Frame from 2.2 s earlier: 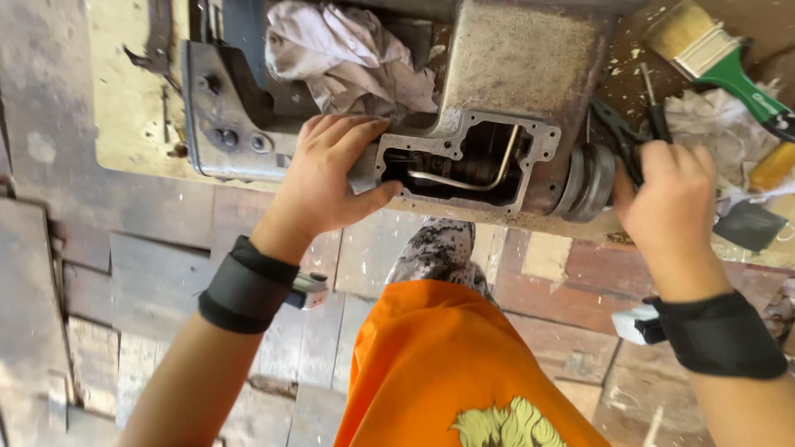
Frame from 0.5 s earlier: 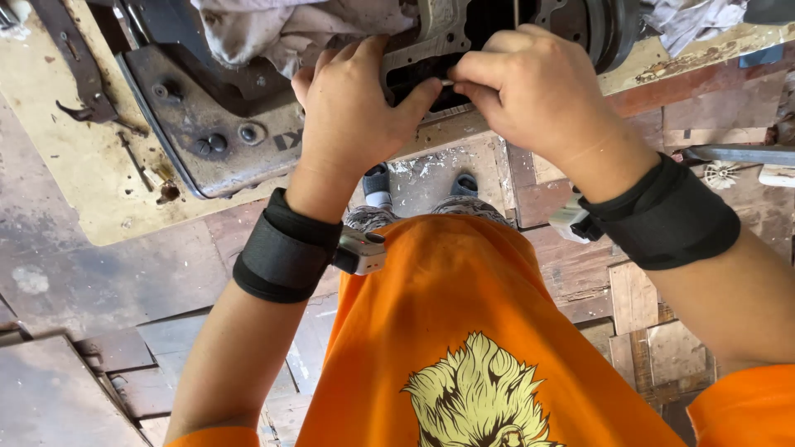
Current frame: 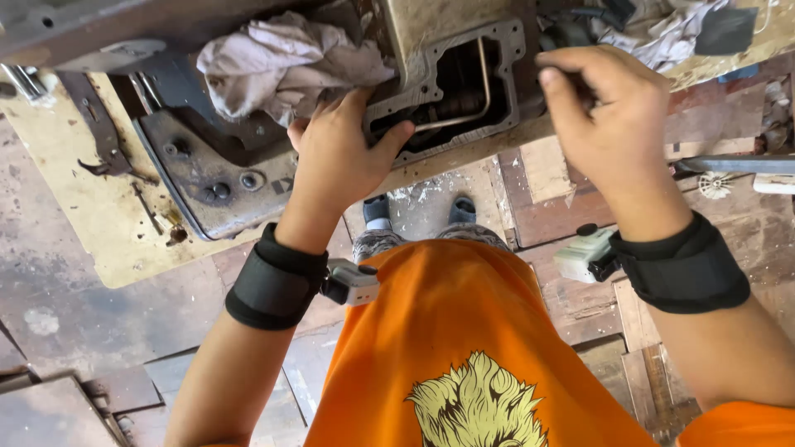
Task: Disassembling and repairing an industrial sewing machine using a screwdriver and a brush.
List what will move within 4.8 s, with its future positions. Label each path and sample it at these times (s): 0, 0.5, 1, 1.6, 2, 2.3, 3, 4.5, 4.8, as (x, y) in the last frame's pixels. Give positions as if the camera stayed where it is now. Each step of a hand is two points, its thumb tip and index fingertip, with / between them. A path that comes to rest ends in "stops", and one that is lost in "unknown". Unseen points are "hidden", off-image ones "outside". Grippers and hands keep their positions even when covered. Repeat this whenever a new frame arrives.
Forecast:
black-handled screwdriver: (614, 10) (614, 10) outside (458, 109) (415, 127) (407, 129) (409, 136) hidden hidden
left hand: (412, 131)/(372, 96) (407, 122)/(365, 87) (397, 141)/(359, 106) (398, 131)/(365, 95) (397, 127)/(364, 90) (399, 125)/(366, 84) (391, 122)/(369, 83) (386, 123)/(366, 93) (384, 128)/(366, 98)
right hand: (552, 73)/(549, 64) (656, 39)/(671, 19) (589, 5)/outside (465, 116)/(485, 86) (428, 123)/(450, 104) (424, 124)/(446, 104) (443, 141)/(456, 108) (395, 121)/(424, 108) (400, 128)/(429, 110)

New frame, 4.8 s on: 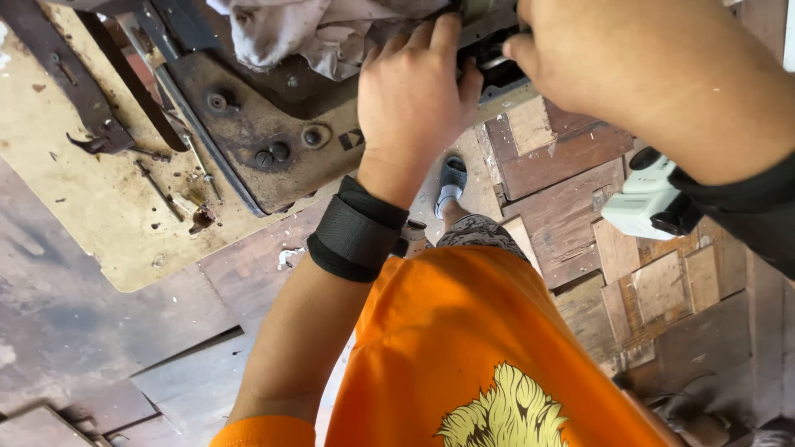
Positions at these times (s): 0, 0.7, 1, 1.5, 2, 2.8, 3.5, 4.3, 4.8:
black-handled screwdriver: hidden (560, 65) (549, 64) (534, 62) (555, 59) (590, 56) (572, 49) (572, 64) (573, 56)
left hand: (465, 59)/(448, 21) (483, 57)/(453, 15) (483, 57)/(453, 13) (482, 58)/(451, 18) (476, 62)/(445, 25) (492, 54)/(452, 16) (490, 56)/(451, 14) (490, 55)/(450, 16) (491, 49)/(451, 12)
right hand: (512, 51)/(552, 25) (569, 81)/(596, 54) (557, 76)/(584, 50) (546, 67)/(567, 53) (547, 77)/(568, 60) (601, 74)/(620, 35) (586, 64)/(606, 45) (582, 80)/(596, 53) (581, 78)/(598, 47)

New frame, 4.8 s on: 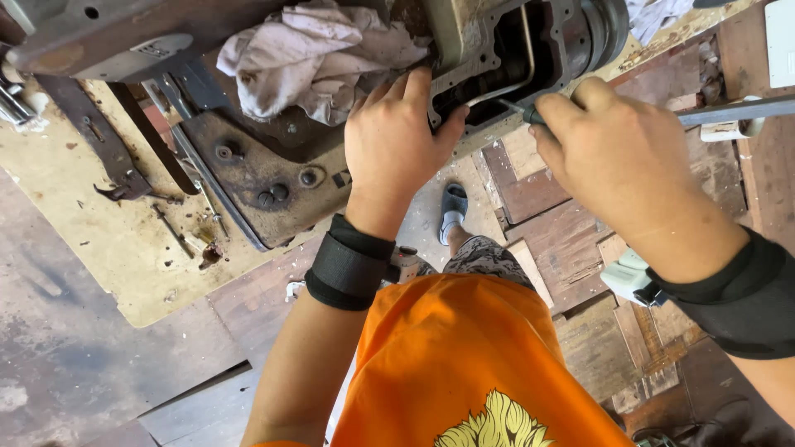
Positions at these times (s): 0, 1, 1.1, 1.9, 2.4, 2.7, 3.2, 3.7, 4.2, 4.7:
black-handled screwdriver: (532, 113) (527, 116) (527, 105) (664, 76) (649, 15) outside outside stops
left hand: (460, 110)/(424, 83) (461, 114)/(425, 89) (461, 115)/(427, 90) (464, 106)/(426, 72) (484, 132)/(448, 85) (510, 170)/(487, 69) (502, 155)/(471, 85) (510, 154)/(472, 85) (513, 154)/(470, 81) (399, 78)/(373, 86)
right hand: (538, 132)/(549, 107) (527, 121)/(544, 112) (522, 119)/(542, 112) (640, 83)/(648, 90) (639, 21)/(647, 6) (602, 15)/outside (576, 32)/(577, 16) (579, 35)/(579, 15) (582, 28)/(584, 10) (575, 34)/(578, 12)

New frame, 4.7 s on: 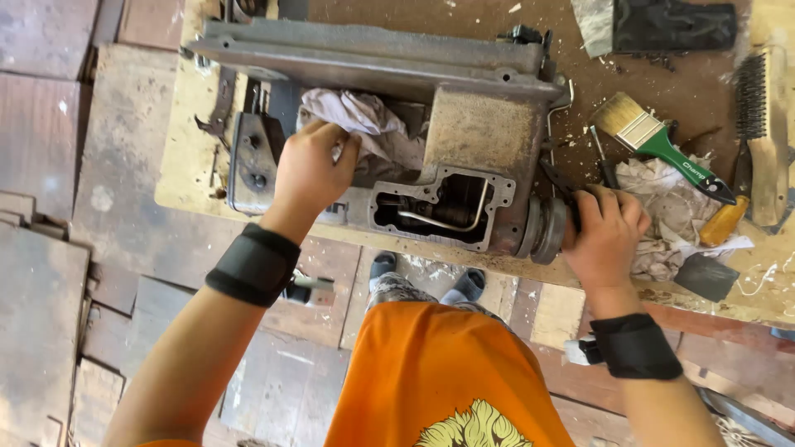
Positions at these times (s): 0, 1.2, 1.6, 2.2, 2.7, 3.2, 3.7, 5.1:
black pliers: (559, 185) (529, 262) (421, 261) (416, 212) (445, 179) (459, 193) (437, 221) hidden
stained white rag: (370, 147) (406, 173) (431, 188) (452, 216) (460, 212) (448, 208) (444, 215) (460, 219)
left hand: (365, 142)/(357, 141) (378, 172)/(381, 152) (376, 231)/(406, 172) (374, 250)/(378, 235) (375, 176)/(372, 152) (387, 169)/(387, 165) (384, 170)/(377, 169) (392, 172)/(394, 163)
right hand: (572, 212)/(580, 196) (543, 282)/(554, 294) (438, 287)/(458, 303) (457, 253)/(477, 241) (461, 204)/(470, 193) (465, 224)/(472, 207) (471, 258)/(472, 230) (441, 230)/(450, 210)

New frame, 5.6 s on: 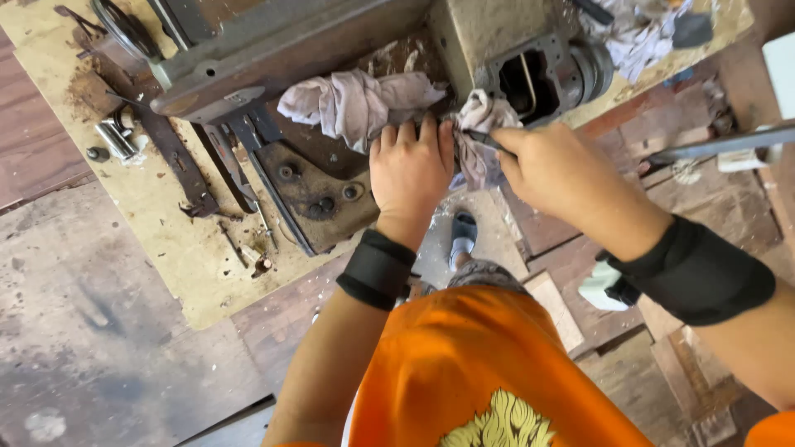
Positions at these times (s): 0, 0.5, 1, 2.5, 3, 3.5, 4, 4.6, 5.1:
black pliers: (487, 139) (561, 166) (546, 167) (536, 95) (618, 100) (681, 105) (595, 78) (632, 59) (632, 59)
stained white rag: (482, 137) (501, 136) (484, 145) (485, 69) (471, 113) (441, 141) (426, 180) (519, 179) (500, 69)
left hand: (443, 121)/(426, 122) (447, 123)/(428, 128) (444, 121)/(427, 117) (448, 130)/(426, 95) (479, 122)/(451, 114) (435, 131)/(421, 112) (451, 204)/(440, 203) (521, 187)/(515, 162) (448, 186)/(410, 107)
right hand: (498, 150)/(493, 138) (564, 172)/(560, 156) (531, 190)/(528, 167) (528, 118)/(517, 92) (497, 192)/(484, 167) (654, 134)/(655, 113) (585, 87)/(589, 69) (557, 176)/(571, 140) (505, 92)/(532, 67)

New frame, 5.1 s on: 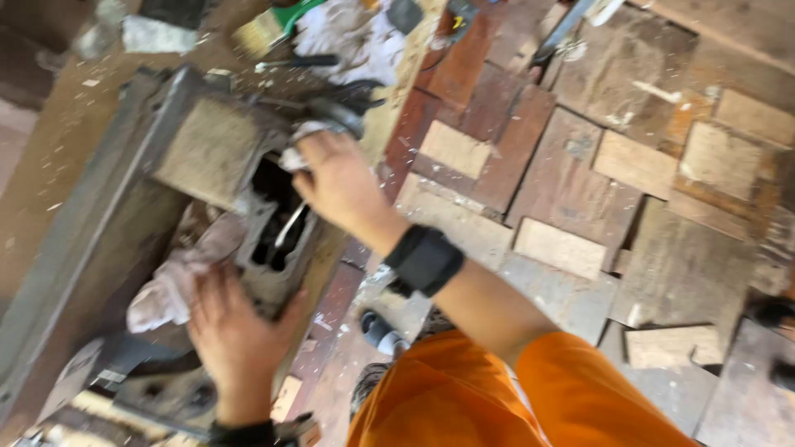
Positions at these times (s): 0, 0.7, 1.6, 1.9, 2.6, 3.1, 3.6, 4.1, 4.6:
stained white rag: (308, 144) (302, 266) (372, 200) (395, 208) (253, 34) (259, 78) stops
green-handled paintbrush: (286, 17) (286, 17) (286, 17) (286, 17) (286, 17) (286, 17) (316, 37) (315, 15) (25, 323)
left hand: (304, 292)/(222, 261) (293, 276)/(229, 235) (294, 275)/(218, 239) (288, 282)/(219, 245) (296, 270)/(280, 261) (309, 261)/(300, 254) (309, 292)/(237, 276) (299, 315)/(222, 300) (293, 307)/(221, 288)
right hand: (302, 181)/(307, 147) (306, 265)/(310, 240) (363, 196)/(373, 181) (386, 200)/(404, 183) (287, 23)/outside (360, 82)/(350, 61) (377, 41)/(350, 5) outside (286, 215)/(287, 194)

